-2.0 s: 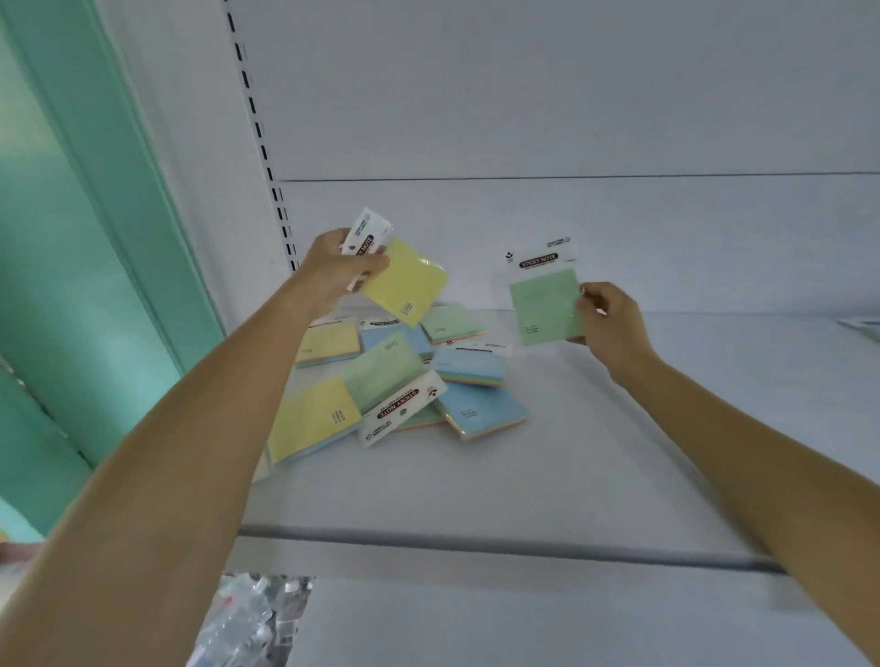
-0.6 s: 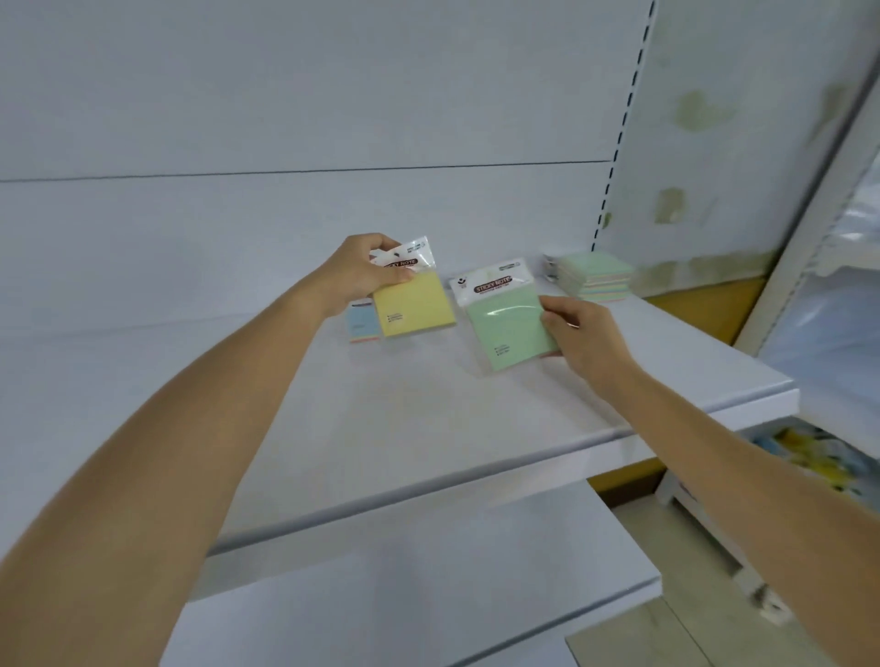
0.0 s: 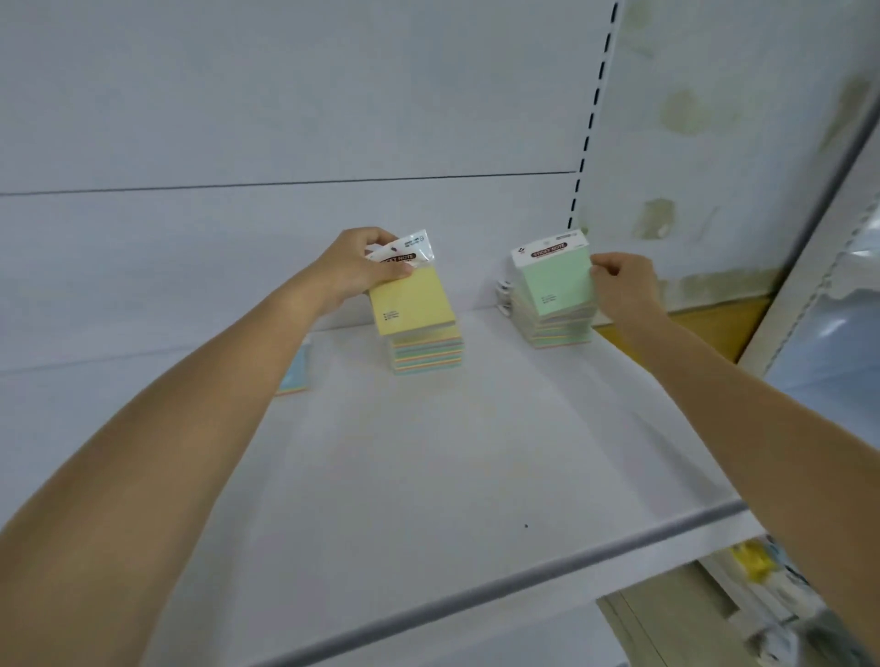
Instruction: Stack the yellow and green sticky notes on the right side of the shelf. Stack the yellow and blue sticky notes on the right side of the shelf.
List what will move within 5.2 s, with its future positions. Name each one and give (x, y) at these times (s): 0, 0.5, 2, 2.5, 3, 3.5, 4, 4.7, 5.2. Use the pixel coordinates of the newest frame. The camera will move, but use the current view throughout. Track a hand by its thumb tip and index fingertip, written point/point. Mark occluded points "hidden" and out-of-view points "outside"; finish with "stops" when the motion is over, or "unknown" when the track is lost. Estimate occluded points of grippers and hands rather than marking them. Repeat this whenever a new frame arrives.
yellow sticky note pack: (410, 296) (413, 300) (425, 314) stops
yellow sticky note pack: outside outside outside outside outside outside outside outside (96, 321)
blue sticky note pack: outside outside outside outside outside outside outside outside (268, 378)
left hand: (411, 268)/(409, 249) (418, 269)/(416, 254) (237, 334)/(227, 292) outside outside outside outside outside (55, 326)/(80, 274)
right hand: (602, 269)/(585, 259) (587, 273)/(573, 282) (325, 411)/(329, 328) outside outside outside outside outside (303, 392)/(317, 349)

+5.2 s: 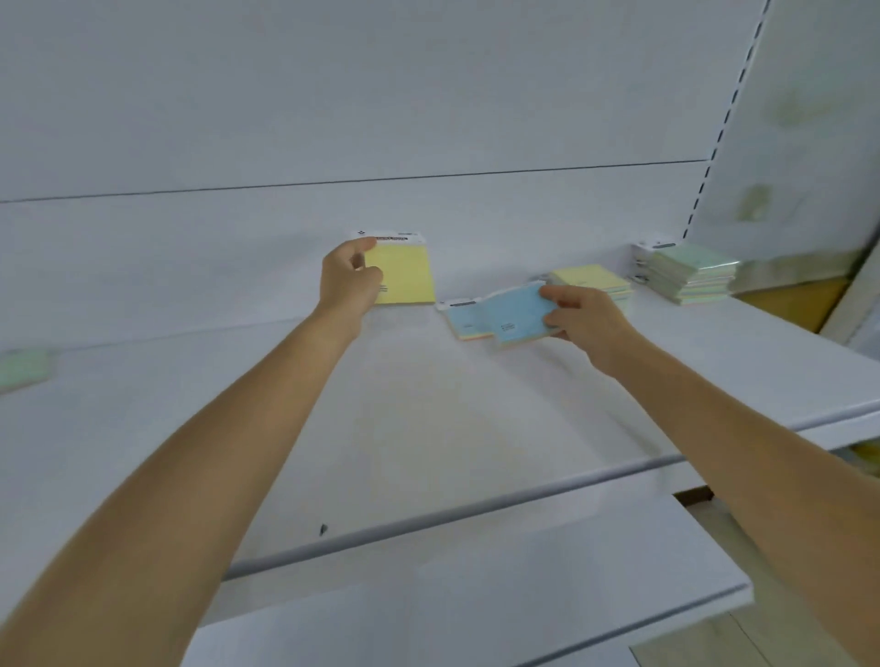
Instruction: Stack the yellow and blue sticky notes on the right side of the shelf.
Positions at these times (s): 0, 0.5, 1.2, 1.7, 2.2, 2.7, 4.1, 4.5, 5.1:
yellow sticky note pack: (399, 271) (404, 258) (555, 248) (586, 264) (590, 270) stops
blue sticky note pack: (520, 312) (474, 310) (483, 309) (491, 309) (491, 309) (491, 309) hidden hidden hidden
blue sticky note pack: outside outside outside outside outside outside (16, 391) (14, 389) (6, 379)
left hand: (371, 274)/(376, 239) (380, 262)/(382, 229) (537, 250)/(527, 223) (572, 269)/(558, 253) (567, 250)/(554, 246) (338, 287)/(317, 261) outside outside outside
right hand: (546, 322)/(541, 295) (497, 309)/(493, 308) (625, 309)/(636, 273) (624, 332)/(638, 312) (634, 313)/(658, 270) (415, 400)/(405, 320) (30, 388)/(28, 349) (27, 398)/(35, 361) (42, 398)/(30, 347)

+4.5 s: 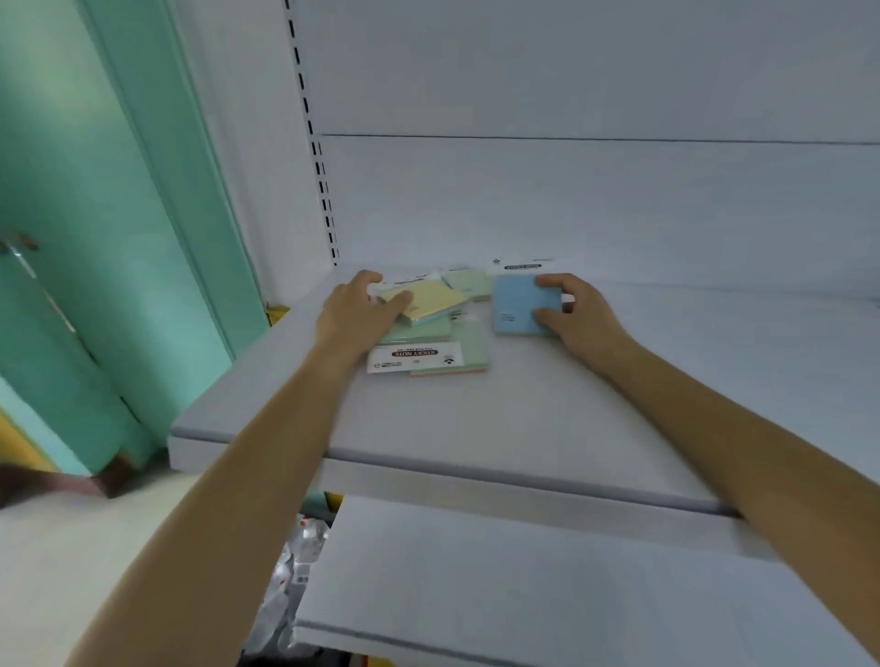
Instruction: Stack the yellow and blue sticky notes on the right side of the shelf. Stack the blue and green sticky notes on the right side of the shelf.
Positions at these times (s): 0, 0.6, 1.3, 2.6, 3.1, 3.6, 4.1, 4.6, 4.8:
yellow sticky note pack: (425, 298) (417, 264) (879, 278) outside outside outside stops
blue sticky note pack: (527, 301) (531, 291) outside outside stops
left hand: (406, 292)/(381, 280) (396, 262)/(396, 238) (819, 269)/(806, 241) outside outside outside outside (530, 314)/(491, 296) (421, 292)/(398, 281)
right hand: (538, 311)/(536, 281) (559, 314)/(547, 269) outside outside outside outside outside (657, 368)/(624, 328) (538, 317)/(528, 292)

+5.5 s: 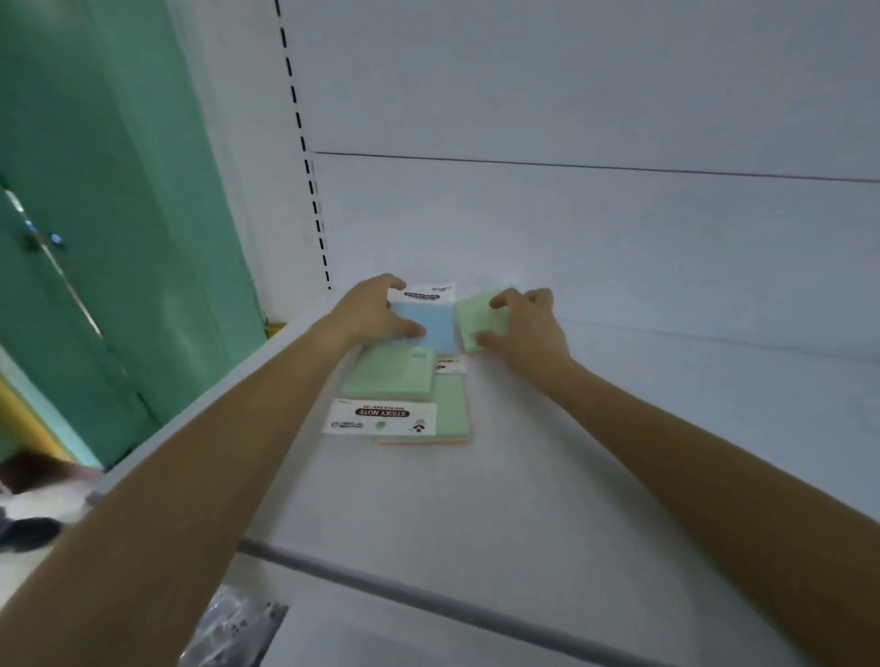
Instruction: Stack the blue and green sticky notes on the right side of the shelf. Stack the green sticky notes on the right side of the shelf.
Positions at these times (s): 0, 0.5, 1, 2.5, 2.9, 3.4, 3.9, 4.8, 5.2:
blue sticky note pack: (426, 322) (545, 302) outside outside stops
green sticky note pack: (483, 319) (645, 353) outside outside outside outside stops
green sticky note pack: (390, 375) (390, 375) (390, 375) (390, 375) (390, 375) (390, 375) (390, 375) (414, 369) (445, 337)
green sticky note pack: (443, 410) (443, 410) (443, 410) (443, 410) (443, 410) (443, 410) (443, 410) (443, 410) (483, 404)
left hand: (423, 327)/(403, 282) (528, 293)/(538, 261) outside outside outside outside outside (391, 378)/(384, 365) (432, 342)/(421, 323)
right hand: (480, 334)/(493, 304) (687, 373)/(668, 330) outside outside outside outside outside (448, 409)/(455, 358) (517, 388)/(513, 357)

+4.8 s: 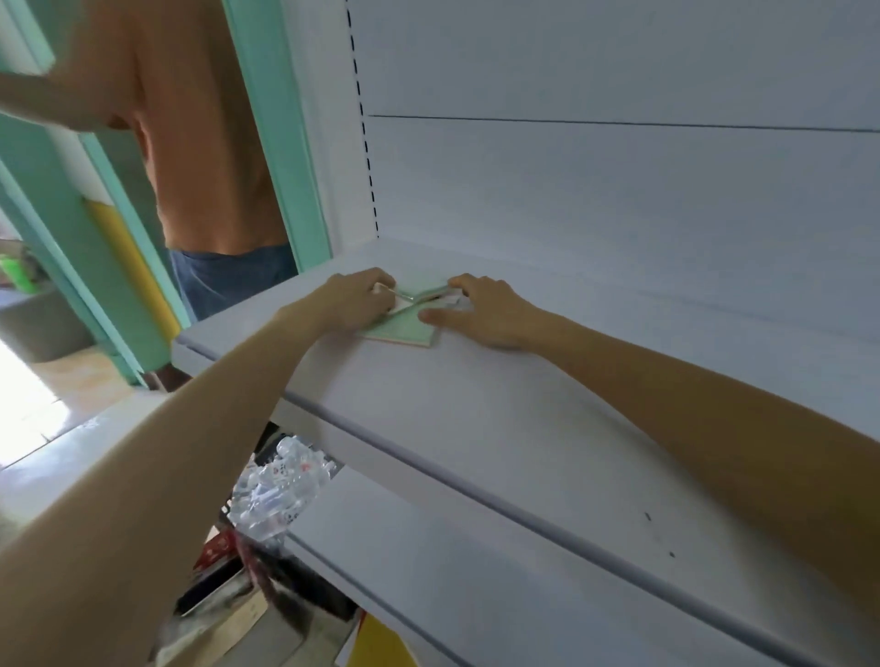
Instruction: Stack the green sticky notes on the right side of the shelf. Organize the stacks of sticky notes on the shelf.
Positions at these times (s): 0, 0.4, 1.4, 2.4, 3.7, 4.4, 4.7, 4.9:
green sticky note pack: (410, 293) (435, 270) (455, 277) outside hidden hidden hidden hidden
green sticky note pack: (407, 326) (464, 330) (569, 311) outside hidden hidden hidden hidden
left hand: (389, 296)/(391, 290) (431, 275)/(437, 266) (459, 280)/(478, 253) outside unknown
right hand: (417, 317)/(445, 288) (489, 316)/(501, 296) (603, 317)/(593, 293) outside unknown

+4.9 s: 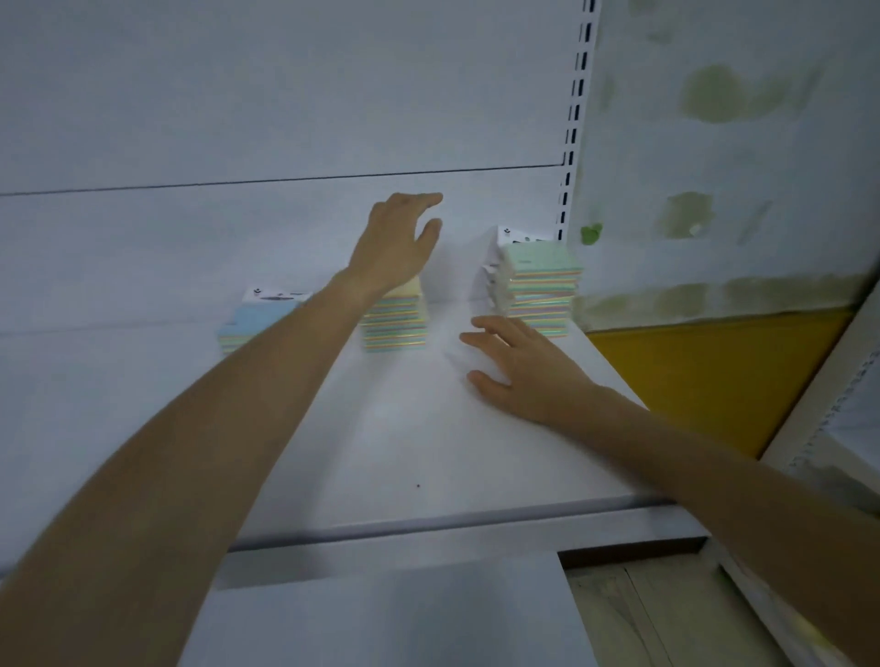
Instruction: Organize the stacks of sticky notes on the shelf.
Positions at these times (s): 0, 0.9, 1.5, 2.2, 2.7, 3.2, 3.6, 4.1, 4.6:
left hand: (433, 219)/(434, 194) (217, 301)/(225, 278) (245, 351)/(242, 308) (241, 358)/(236, 312) (240, 347)/(235, 314) (231, 354)/(231, 316) (232, 340)/(238, 309) (230, 351)/(238, 312) (213, 320)/(207, 272)
right hand: (471, 376)/(471, 353) (259, 328)/(281, 295) (270, 344)/(288, 317) (281, 344)/(279, 304) (272, 332)/(280, 300) (280, 346)/(282, 310) (279, 333)/(285, 313) (280, 349)/(284, 313) (252, 293)/(246, 248)

